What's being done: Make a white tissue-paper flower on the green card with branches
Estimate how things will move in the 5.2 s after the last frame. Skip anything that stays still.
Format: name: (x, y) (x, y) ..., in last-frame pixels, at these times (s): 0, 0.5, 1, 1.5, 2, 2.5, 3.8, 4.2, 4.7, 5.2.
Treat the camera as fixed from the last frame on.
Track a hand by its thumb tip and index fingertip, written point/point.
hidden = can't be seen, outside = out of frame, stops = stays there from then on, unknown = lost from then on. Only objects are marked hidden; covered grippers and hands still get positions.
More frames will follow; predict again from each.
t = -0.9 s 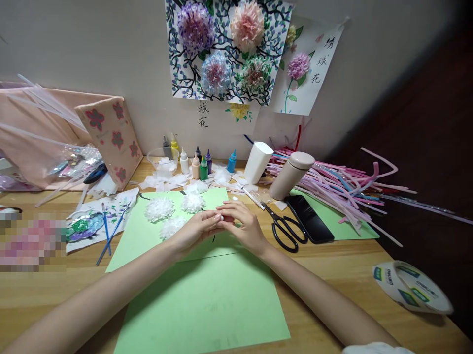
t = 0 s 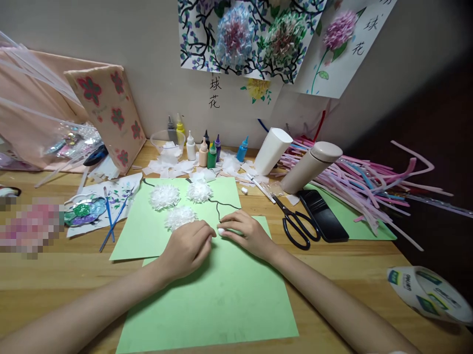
left hand: (208, 238)/(213, 239) (259, 228)/(253, 199) (241, 208)/(241, 195) (213, 236)/(213, 243) (214, 240)/(214, 248) (213, 239)/(213, 247) (214, 235)/(219, 226) (213, 236)/(219, 229) (213, 235)/(216, 234) (214, 235)/(216, 234)
right hand: (224, 233)/(217, 228) (264, 201)/(257, 197) (247, 208)/(239, 211) (228, 229)/(222, 222) (230, 227)/(222, 224) (229, 239)/(217, 231) (227, 248)/(215, 226) (227, 245)/(216, 223) (230, 251)/(219, 225) (231, 249)/(221, 222)

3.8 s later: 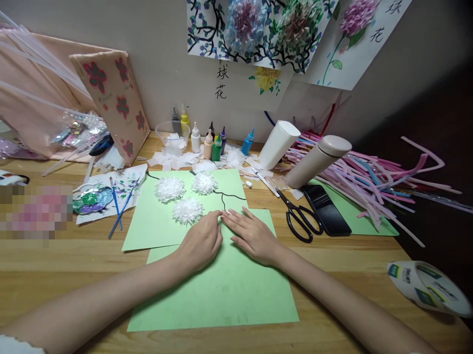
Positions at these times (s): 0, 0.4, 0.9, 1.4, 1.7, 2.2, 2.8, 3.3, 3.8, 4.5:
left hand: (219, 226)/(224, 217) (218, 227)/(224, 220) (218, 225)/(221, 225) (219, 226)/(221, 224) (219, 226)/(221, 221) (219, 226)/(218, 225) stops
right hand: (232, 238)/(220, 217) (232, 235)/(221, 214) (235, 241)/(225, 216) (236, 239)/(226, 213) (233, 239)/(222, 215) (230, 232)/(219, 211) (233, 226)/(224, 207) (238, 233)/(225, 216) (242, 229)/(231, 210) (237, 242)/(224, 222)

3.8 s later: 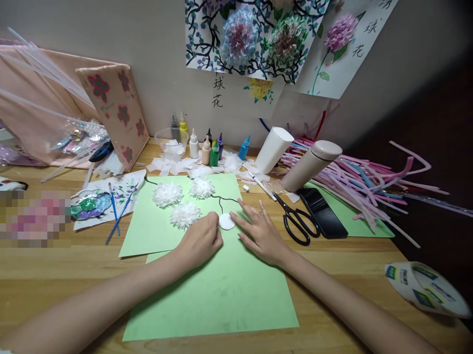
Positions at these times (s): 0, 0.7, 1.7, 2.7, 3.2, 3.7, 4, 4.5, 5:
right hand: (240, 233)/(228, 214) (235, 246)/(222, 226) (229, 246)/(217, 223) (233, 229)/(224, 211) (241, 239)/(228, 222) (239, 243)/(227, 221) (234, 244)/(219, 226) (237, 245)/(222, 230) (245, 243)/(230, 228)

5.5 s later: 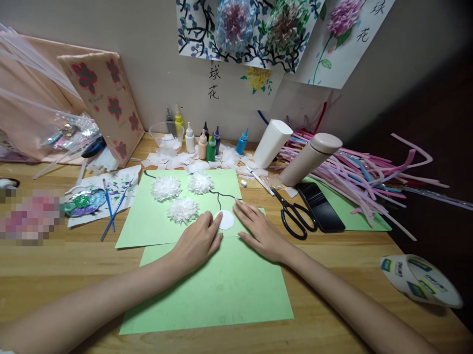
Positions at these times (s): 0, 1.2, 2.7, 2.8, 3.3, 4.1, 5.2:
left hand: (220, 232)/(223, 215) (223, 238)/(230, 214) (223, 242)/(220, 212) (220, 237)/(216, 205) (219, 230)/(216, 205) (224, 227)/(224, 205) (233, 220)/(229, 201)
right hand: (238, 235)/(231, 208) (237, 234)/(231, 208) (230, 232)/(218, 212) (230, 234)/(217, 218) (231, 237)/(217, 223) (237, 220)/(228, 203) (238, 217)/(229, 200)

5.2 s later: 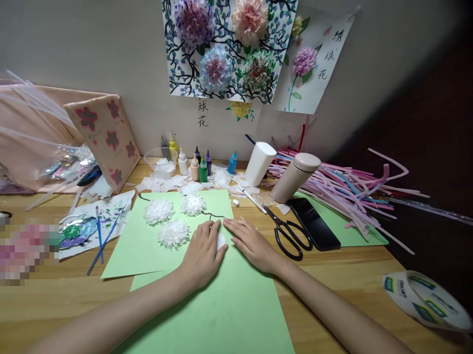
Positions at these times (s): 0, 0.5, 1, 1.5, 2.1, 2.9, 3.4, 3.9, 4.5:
left hand: (226, 242)/(222, 222) (225, 242)/(222, 222) (227, 238)/(224, 219) (226, 249)/(231, 227) (221, 257)/(232, 239) (221, 260)/(229, 239) (218, 256)/(227, 239) (216, 256)/(225, 240) (208, 244)/(209, 248)
right hand: (231, 239)/(221, 221) (233, 236)/(228, 212) unknown

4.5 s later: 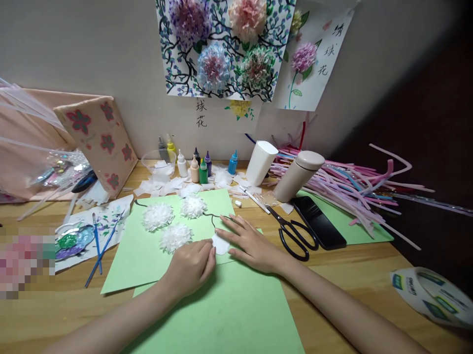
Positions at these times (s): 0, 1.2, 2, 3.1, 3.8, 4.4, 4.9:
left hand: (212, 249)/(213, 253) (201, 240)/(204, 244) (201, 240)/(204, 244) (218, 255)/(229, 240) (225, 266)/(233, 243) (229, 276)/(234, 241) (229, 277)/(237, 245)
right hand: (228, 253)/(216, 231) (225, 261)/(213, 237) (227, 269)/(211, 246) (234, 244)/(224, 222) (237, 237)/(226, 222) stops

